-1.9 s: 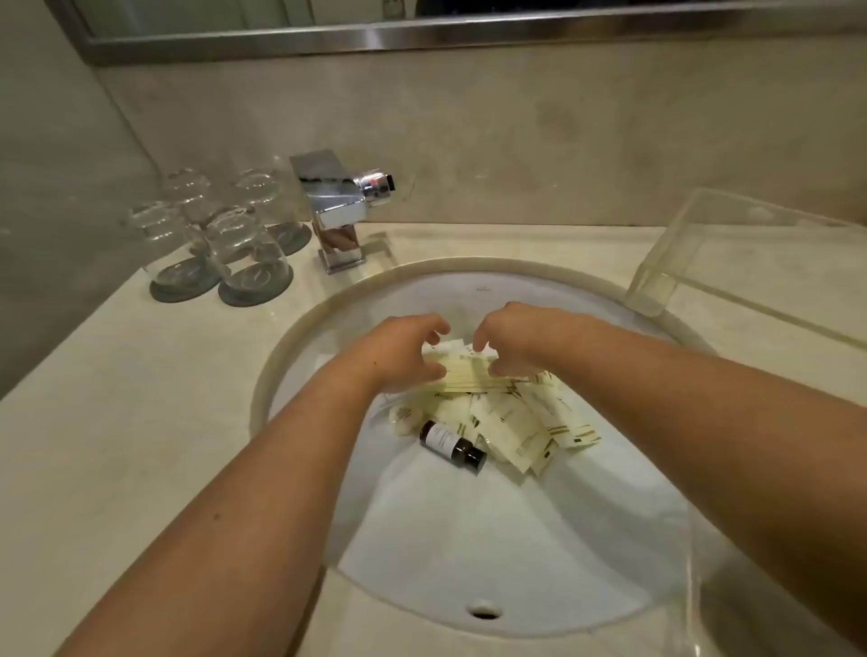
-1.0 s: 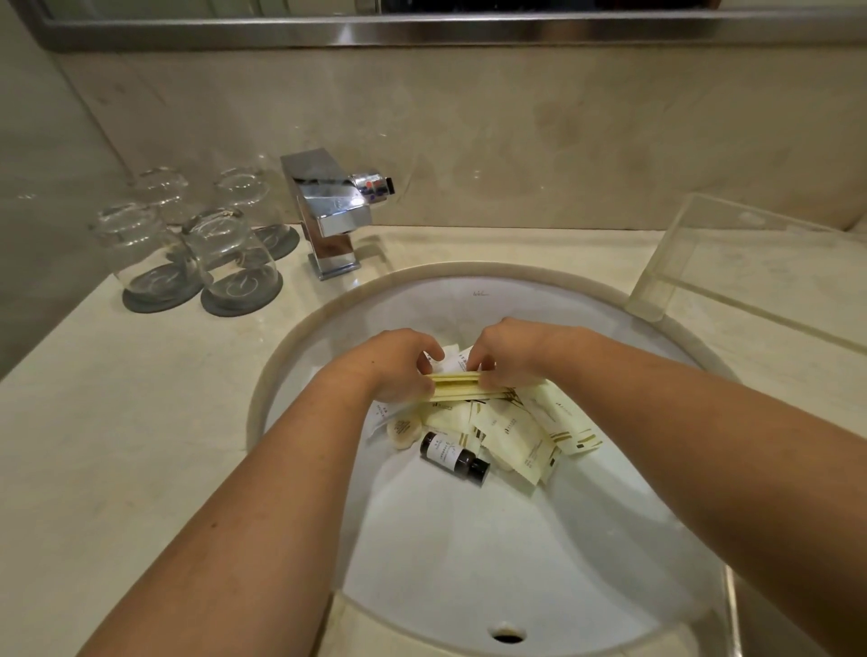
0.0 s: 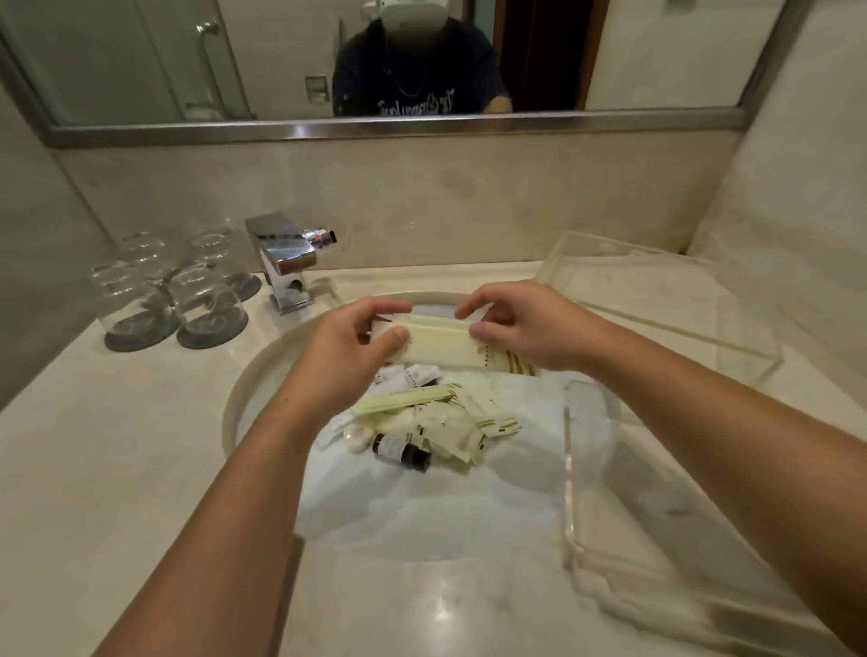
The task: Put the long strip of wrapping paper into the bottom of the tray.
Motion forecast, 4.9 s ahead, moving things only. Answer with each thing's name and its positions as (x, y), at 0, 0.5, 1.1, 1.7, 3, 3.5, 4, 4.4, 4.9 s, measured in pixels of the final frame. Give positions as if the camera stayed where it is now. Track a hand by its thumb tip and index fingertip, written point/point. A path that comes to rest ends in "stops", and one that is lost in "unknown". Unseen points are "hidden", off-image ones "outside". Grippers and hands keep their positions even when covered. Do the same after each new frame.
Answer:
clear acrylic tray: (704, 522) (704, 522) (704, 522) (548, 565) (494, 586) (459, 592) (463, 584) stops
long pale yellow packet: (454, 344) (589, 408) (640, 448) (488, 510) (446, 510) (407, 518) (414, 515) stops
left hand: (403, 327)/(411, 306) (534, 377)/(545, 362) (585, 467)/(603, 399) (406, 562)/(439, 464) (392, 544)/(412, 507) (353, 548)/(379, 513) (371, 381)/(382, 369) (377, 402)/(384, 385) (372, 423)/(383, 390)
right hand: (471, 324)/(459, 318) (631, 468)/(602, 380) (693, 491)/(649, 432) (537, 534)/(502, 460) (494, 537)/(486, 503) (447, 538)/(436, 501) (443, 379)/(435, 368) (438, 372)/(431, 368) (444, 395)/(435, 389)

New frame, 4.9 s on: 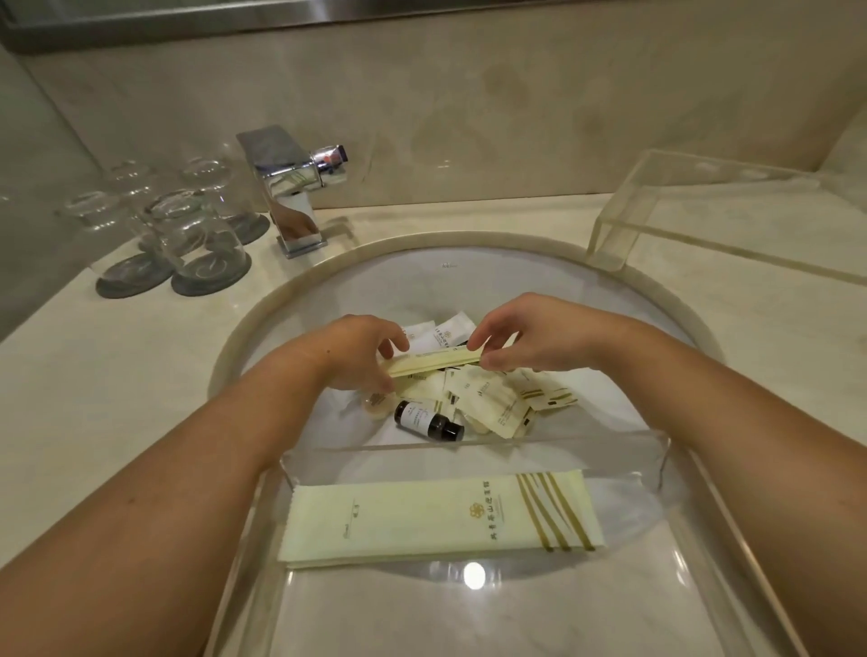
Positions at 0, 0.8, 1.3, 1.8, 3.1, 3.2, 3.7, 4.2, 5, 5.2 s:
long pale yellow packet: (436, 362) (419, 324) (440, 312) (453, 497) (463, 612) (462, 613) (461, 594) (455, 564) (444, 571) (444, 571)
left hand: (395, 388)/(409, 350) (346, 329)/(360, 325) (325, 319)/(345, 309) (316, 501)/(350, 474) outside/(406, 608) outside/(412, 616) outside/(407, 626) outside/(405, 610) (378, 533)/(395, 492) (361, 380)/(381, 372)
right hand: (482, 357)/(471, 349) (473, 342)/(462, 273) (507, 299)/(487, 276) (514, 481)/(481, 455) (515, 639)/(505, 586) (514, 649)/(498, 593) outside/(497, 573) outside/(491, 567) (484, 438)/(496, 436) (504, 352)/(508, 359)

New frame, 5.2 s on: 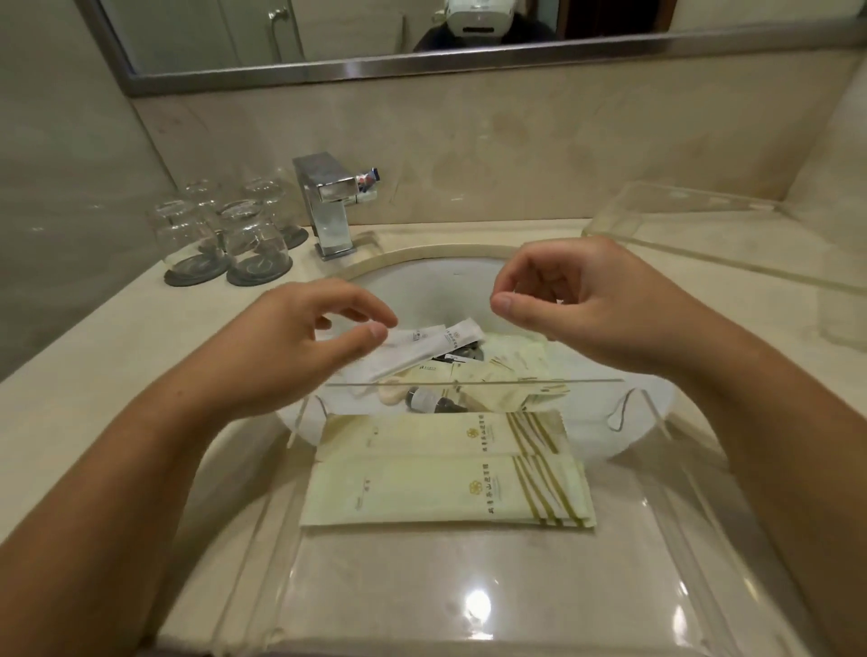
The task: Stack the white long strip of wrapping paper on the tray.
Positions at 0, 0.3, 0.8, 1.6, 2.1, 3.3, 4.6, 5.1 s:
long white dental kit packet: (400, 339) (400, 339) (400, 339) (376, 353) (376, 334) (444, 386) (441, 431) (468, 459)
long white dental kit packet: (413, 352) (413, 352) (429, 341) (419, 366) (441, 335) (478, 302) (442, 409) (459, 419)
left hand: (387, 328)/(402, 326) (385, 306)/(395, 302) (395, 361)/(399, 318) (368, 362)/(383, 335) (371, 340)/(383, 315) (389, 396)/(414, 362) (331, 483)/(342, 386) (354, 496)/(371, 470)
right hand: (495, 304)/(499, 313) (493, 303)/(490, 307) (468, 323)/(466, 317) (461, 360)/(456, 345) (484, 330)/(480, 316) (574, 341)/(560, 307) (547, 468)/(536, 420) (544, 461)/(522, 440)

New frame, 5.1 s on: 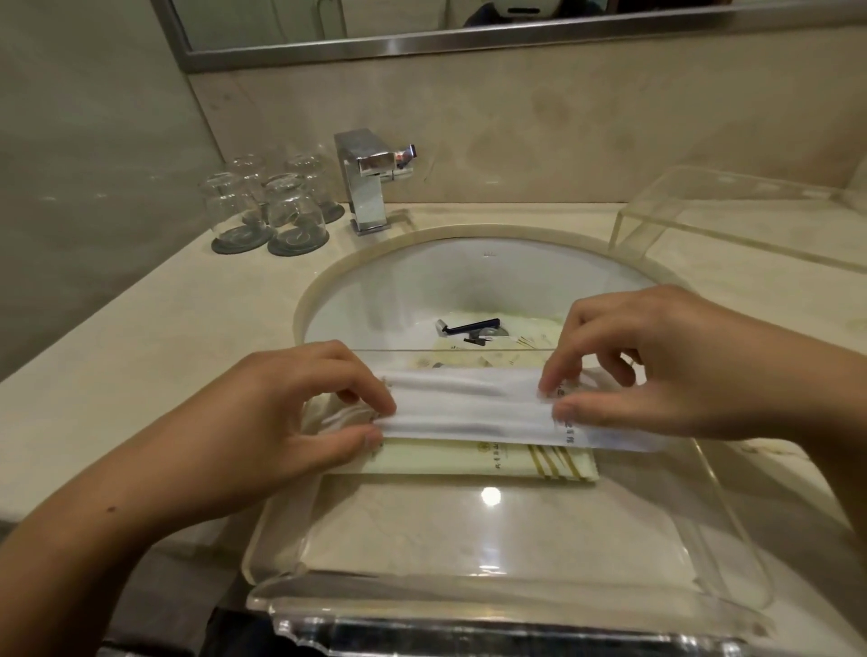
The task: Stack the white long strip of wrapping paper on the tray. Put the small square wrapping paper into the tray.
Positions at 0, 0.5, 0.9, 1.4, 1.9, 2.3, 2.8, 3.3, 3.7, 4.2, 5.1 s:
square pale yellow sachet: hidden hidden hidden (490, 354) (490, 354) (498, 355) (498, 322) (455, 268) (436, 286) (430, 402) (397, 522)
square pale yellow sachet: (517, 364) (517, 364) (517, 364) (517, 364) (517, 364) (529, 374) (516, 357) (528, 269) (536, 248) (508, 294) (508, 473)
left hand: (380, 441)/(396, 419) (396, 407)/(408, 392) (403, 285)/(422, 279) (443, 281)/(454, 280) (481, 340)/(490, 340) (483, 348)/(498, 351) (478, 298)/(487, 305) (426, 247)/(435, 223) (413, 245)/(416, 220) (366, 321)/(366, 312) (378, 485)/(396, 443)
right hand: (561, 419)/(541, 402) (551, 364)/(535, 360) (588, 274)/(569, 271) (544, 313)/(532, 307) (521, 365)/(496, 349) (525, 366)/(514, 354) (525, 342)/(531, 333) (535, 270)/(545, 273) (550, 232)/(564, 239) (513, 293)/(540, 290) (501, 513)/(514, 458)

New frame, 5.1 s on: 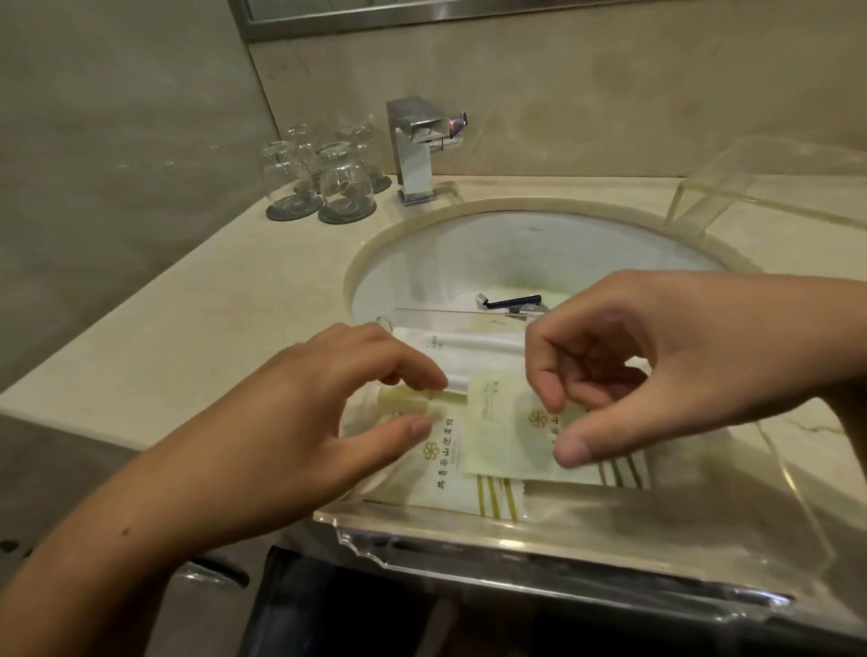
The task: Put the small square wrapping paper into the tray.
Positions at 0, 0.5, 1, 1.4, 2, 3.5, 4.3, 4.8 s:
square pale yellow sachet: (447, 463) (480, 506) (480, 506) (480, 506) (450, 455) (434, 472) stops
square pale yellow sachet: (553, 431) (557, 462) (584, 474) (587, 474) (587, 474) (593, 482) stops
small square pale yellow sachet: (611, 305) (611, 305) (611, 305) (611, 305) (611, 305) (611, 305) (598, 324) (583, 308)
left hand: (433, 425)/(448, 392) (549, 486)/(572, 422) (577, 505)/(599, 444) (571, 510)/(586, 454) (501, 507)/(521, 416) (484, 288)/(492, 292) (492, 325)/(512, 302) (491, 326)/(512, 303)
right hand: (553, 454)/(566, 408) (560, 381)/(545, 368) (559, 404)/(531, 372) (548, 400)/(513, 380) (540, 470)/(500, 377) (599, 292)/(594, 292) (600, 361)/(580, 308) (581, 317)/(590, 315)

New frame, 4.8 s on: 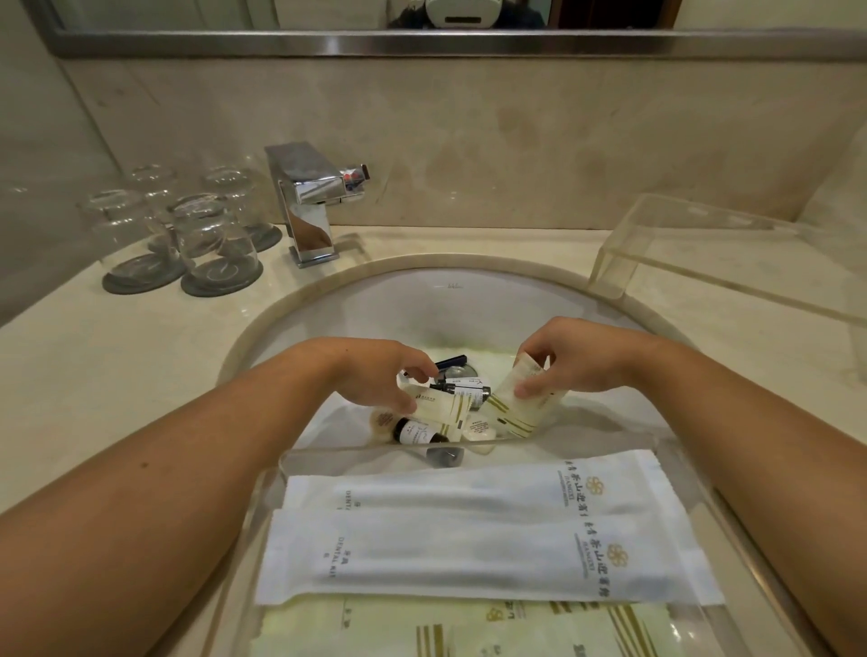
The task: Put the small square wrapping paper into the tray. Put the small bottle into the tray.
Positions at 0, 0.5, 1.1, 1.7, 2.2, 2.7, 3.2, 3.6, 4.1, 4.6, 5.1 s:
small square pale yellow sachet: (436, 408) (434, 407) (385, 374) (348, 538) outside outside outside outside outside outside outside
small square pale yellow sachet: (523, 397) (510, 387) (505, 347) (531, 480) (526, 469) (580, 554) outside outside outside outside outside
left hand: (416, 408)/(438, 374) (413, 397)/(422, 394) (371, 379)/(377, 364) (300, 568)/(314, 534) outside outside outside outside outside outside (390, 397)/(409, 385)
right hand: (516, 393)/(524, 388) (508, 375)/(514, 374) (522, 352)/(523, 343) (558, 488)/(551, 482) (571, 436)/(546, 476) (588, 536)/(524, 478) outside/(484, 646) outside outside outside/(479, 584) (532, 355)/(506, 343)

